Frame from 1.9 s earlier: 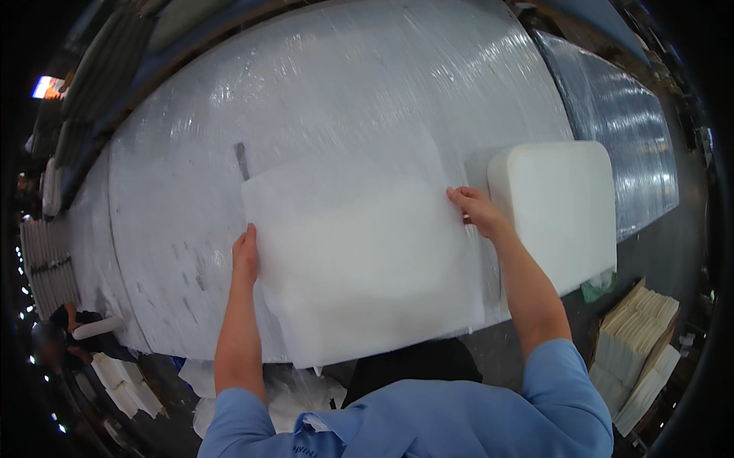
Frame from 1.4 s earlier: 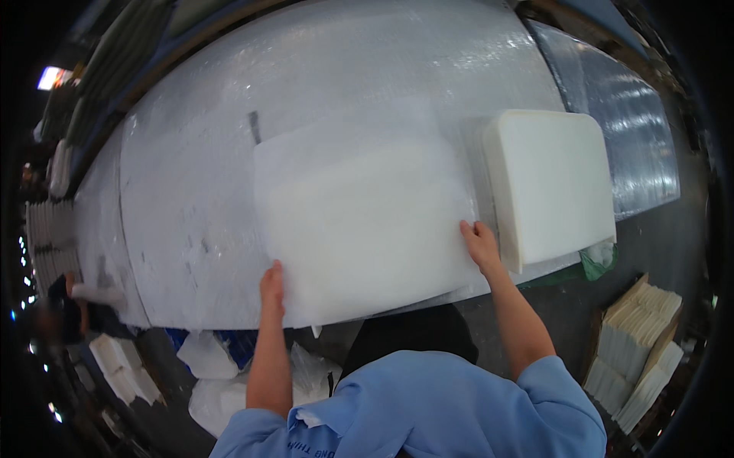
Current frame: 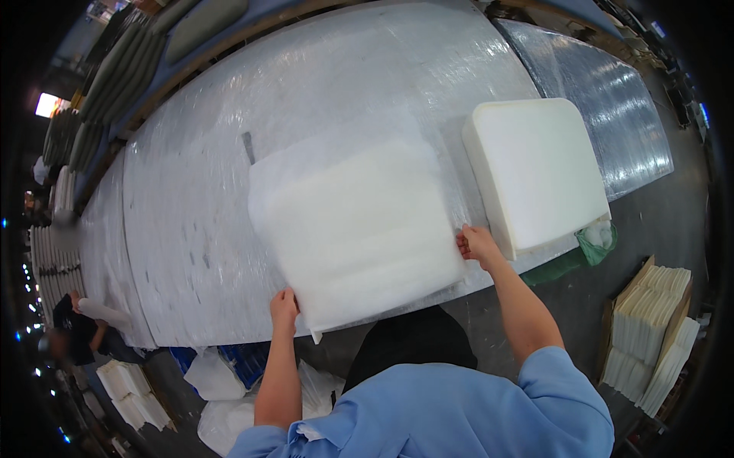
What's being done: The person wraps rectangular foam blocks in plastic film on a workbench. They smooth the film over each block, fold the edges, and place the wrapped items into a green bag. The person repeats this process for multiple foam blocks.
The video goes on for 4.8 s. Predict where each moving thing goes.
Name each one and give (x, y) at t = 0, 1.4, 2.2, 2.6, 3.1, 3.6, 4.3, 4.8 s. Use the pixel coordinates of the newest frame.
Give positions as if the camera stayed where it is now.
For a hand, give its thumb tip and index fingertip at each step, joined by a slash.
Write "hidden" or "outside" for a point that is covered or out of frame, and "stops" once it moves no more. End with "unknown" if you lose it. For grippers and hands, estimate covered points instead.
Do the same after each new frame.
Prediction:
left hand: (291, 286)/(298, 290) (265, 247)/(278, 251) (256, 248)/(262, 250) (279, 260)/(289, 262) (272, 250)/(291, 251) (255, 215)/(272, 221) (262, 211)/(269, 218) (264, 225)/(278, 230)
right hand: (460, 225)/(455, 240) (451, 182)/(446, 190) (450, 179)/(451, 183) (437, 206)/(439, 203) (440, 188)/(434, 208) (439, 148)/(433, 159) (431, 150)/(434, 158) (428, 166)/(428, 169)

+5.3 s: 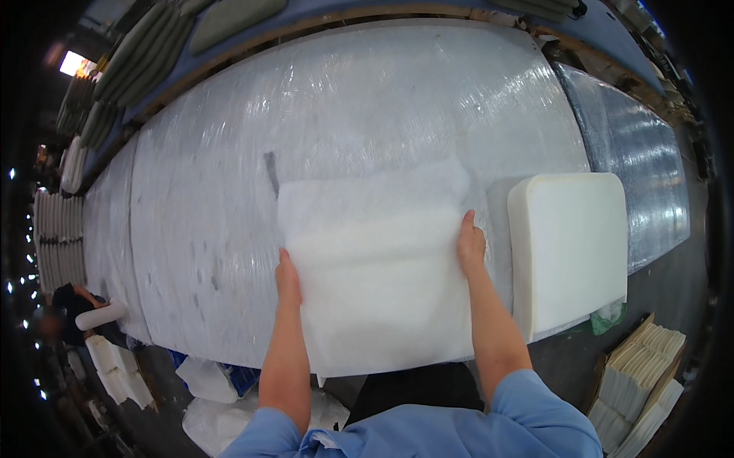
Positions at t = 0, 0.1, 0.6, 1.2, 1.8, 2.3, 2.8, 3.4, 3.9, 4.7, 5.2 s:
foam cushion covered in white batting: (382, 281) (380, 279) (385, 282) (382, 286) (380, 274) (378, 280) (383, 280) (380, 280) (381, 294) (342, 300) (324, 306)
left hand: (280, 248)/(299, 254) (279, 247)/(295, 256) (300, 227)/(290, 231) (293, 287)/(302, 293) (288, 324)/(301, 325) (294, 344)/(305, 347) (305, 344)/(314, 350) (285, 268)/(297, 277) (243, 295)/(267, 282) (217, 336)/(223, 312) (209, 326)/(216, 299)
right hand: (467, 211)/(458, 233) (463, 208)/(460, 230) (460, 195)/(459, 218) (484, 265)/(471, 276) (496, 298)/(481, 306) (499, 315)/(486, 318) (479, 329)/(477, 327) (460, 234)/(460, 241) (502, 281)/(491, 269) (501, 354)/(480, 335) (302, 443)/(309, 413)

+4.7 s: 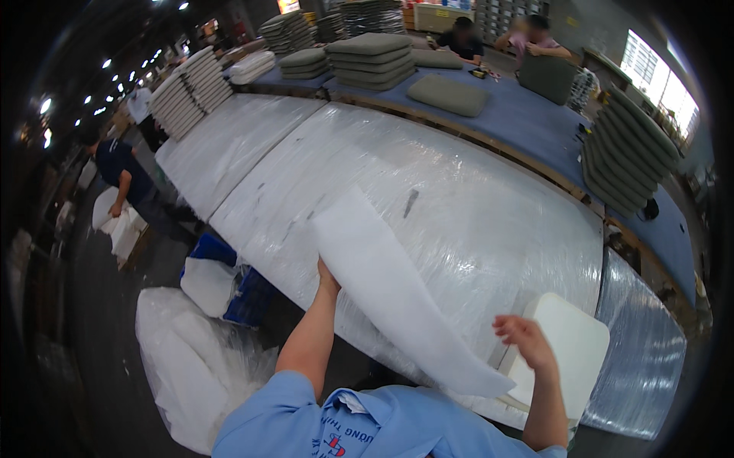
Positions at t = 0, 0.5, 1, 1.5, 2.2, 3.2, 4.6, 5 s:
foam cushion covered in white batting: (396, 298) (402, 278) (407, 276) (403, 294) (396, 288) (401, 281) (389, 275) (389, 277)
left hand: (323, 241)/(337, 235) (329, 231)/(342, 225) (322, 235)/(339, 230) (345, 243)/(347, 239) (426, 307)/(425, 284) (428, 303)/(421, 277) (437, 340)/(426, 310) (450, 351)/(438, 321)
right hand: (501, 328)/(490, 324) (406, 276)/(409, 275) (435, 251)/(423, 253) (418, 277)/(404, 284) (453, 276)/(445, 291) (443, 304)/(440, 302) (421, 307)/(415, 300) (426, 304)/(419, 306)

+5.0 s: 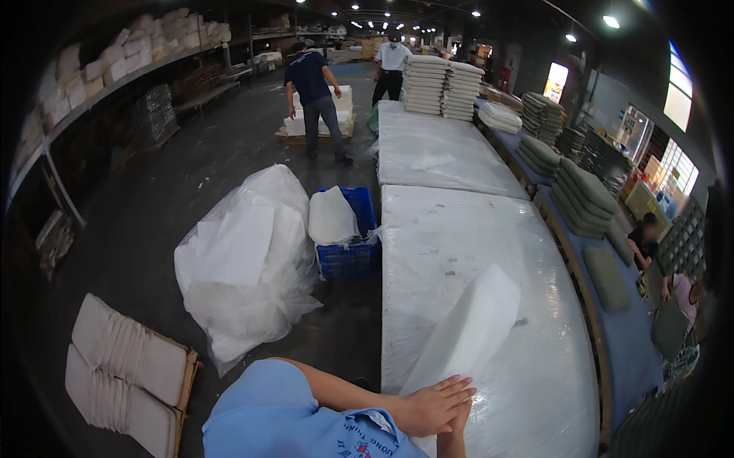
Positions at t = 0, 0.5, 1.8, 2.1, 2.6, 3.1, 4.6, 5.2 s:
foam cushion covered in white batting: (461, 349) (464, 350) (456, 358) (452, 358) (455, 352) (452, 353) (445, 357) (441, 356)
left hand: (451, 426)/(469, 401) (471, 394)/(485, 364) (467, 358)/(481, 324) (469, 357)/(482, 323) (480, 358)/(493, 330) (484, 322)/(490, 302) (477, 319)/(484, 299) (467, 314)/(475, 293)
right hand: (463, 389)/(457, 386) (468, 389)/(469, 381) (490, 320)/(474, 319) (481, 317)/(473, 318) (486, 321)/(478, 320) (481, 322)/(476, 317) (477, 318)/(473, 318) (487, 302)/(471, 311)

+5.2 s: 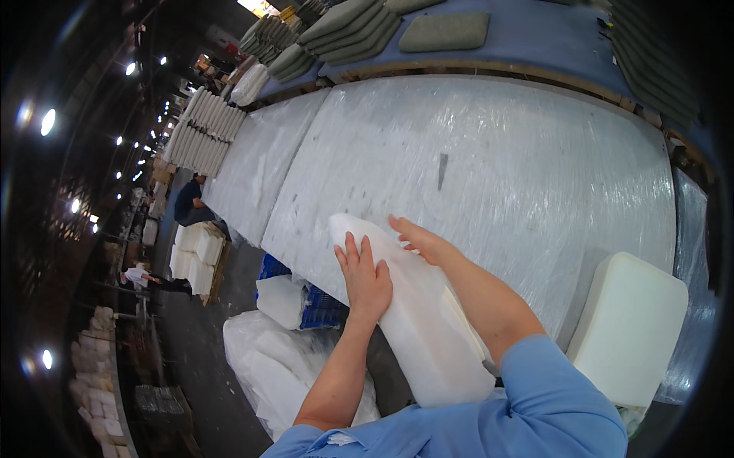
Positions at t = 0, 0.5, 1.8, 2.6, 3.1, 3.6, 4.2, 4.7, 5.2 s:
foam cushion covered in white batting: (413, 315) (413, 313) (416, 319) (426, 320) (426, 324) (417, 323) (418, 324) (419, 323) (426, 334)
left hand: (382, 264)/(364, 241) (365, 229)/(358, 214) (360, 234)/(358, 222) (365, 227)/(362, 216) (355, 225)/(344, 208) (414, 312)/(414, 283) (410, 317)/(416, 286) (426, 342)/(436, 307) (428, 340)/(436, 303)
right hand: (389, 220)/(400, 230) (378, 229)/(387, 236) (380, 236)/(384, 240) (400, 270)/(404, 271) (421, 304)/(426, 301) (422, 305)/(430, 312) (429, 327)/(439, 329) (442, 314)/(449, 323) (459, 325)/(457, 330)

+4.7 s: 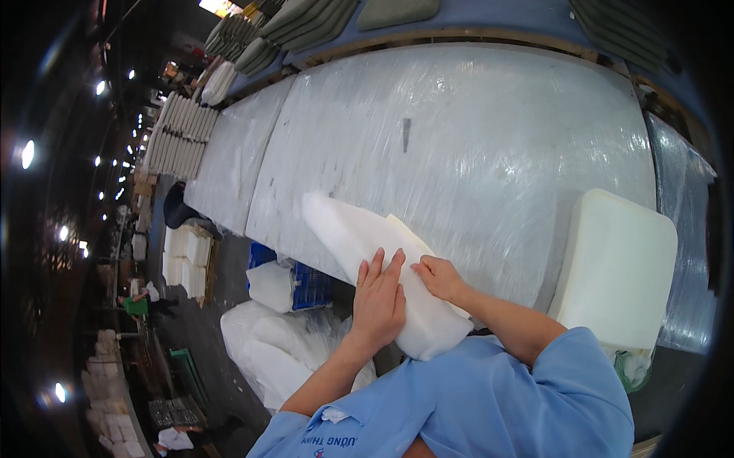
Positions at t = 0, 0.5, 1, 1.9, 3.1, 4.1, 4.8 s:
foam cushion covered in white batting: (390, 275) (396, 281) (394, 279) (399, 280) (395, 272) (430, 309) (444, 306)
scrap of white batting: hidden hidden hidden hidden (462, 280) (497, 279) (619, 417)
left hand: (396, 287)/(398, 251) (396, 284)/(396, 245) (398, 288)/(399, 253) (435, 320)/(441, 297) (434, 325)/(428, 285) (434, 323)/(440, 293) (433, 291)/(434, 274)
right hand: (413, 267)/(423, 275) (428, 269)/(429, 276) (437, 283)/(441, 279) (444, 290)/(444, 291) (458, 285)/(462, 275) (498, 284)/(504, 271) (629, 424)/(629, 422)

